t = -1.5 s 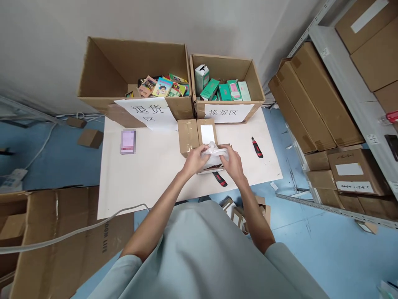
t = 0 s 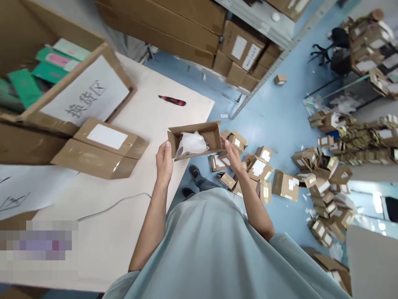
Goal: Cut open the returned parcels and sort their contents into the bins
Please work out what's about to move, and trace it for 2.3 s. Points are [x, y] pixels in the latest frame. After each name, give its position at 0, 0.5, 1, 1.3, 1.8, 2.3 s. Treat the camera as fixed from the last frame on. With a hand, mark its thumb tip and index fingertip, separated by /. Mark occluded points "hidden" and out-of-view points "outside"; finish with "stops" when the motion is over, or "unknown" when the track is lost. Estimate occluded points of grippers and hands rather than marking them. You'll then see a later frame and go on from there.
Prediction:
white wrapping sheet: [192, 144] [245, 147] [251, 146] hidden hidden hidden
small open cardboard box: [196, 140] [250, 145] [254, 147] hidden hidden hidden
left hand: [167, 142]/[172, 144] [236, 138]/[234, 139] [234, 136]/[232, 138] [200, 145]/[200, 148] [143, 188]/[149, 185] [76, 251]/[94, 233]
right hand: [226, 141]/[218, 136] [276, 155]/[268, 149] [261, 144]/[256, 146] [216, 143]/[213, 145] [143, 169]/[147, 169] [106, 168]/[123, 170]

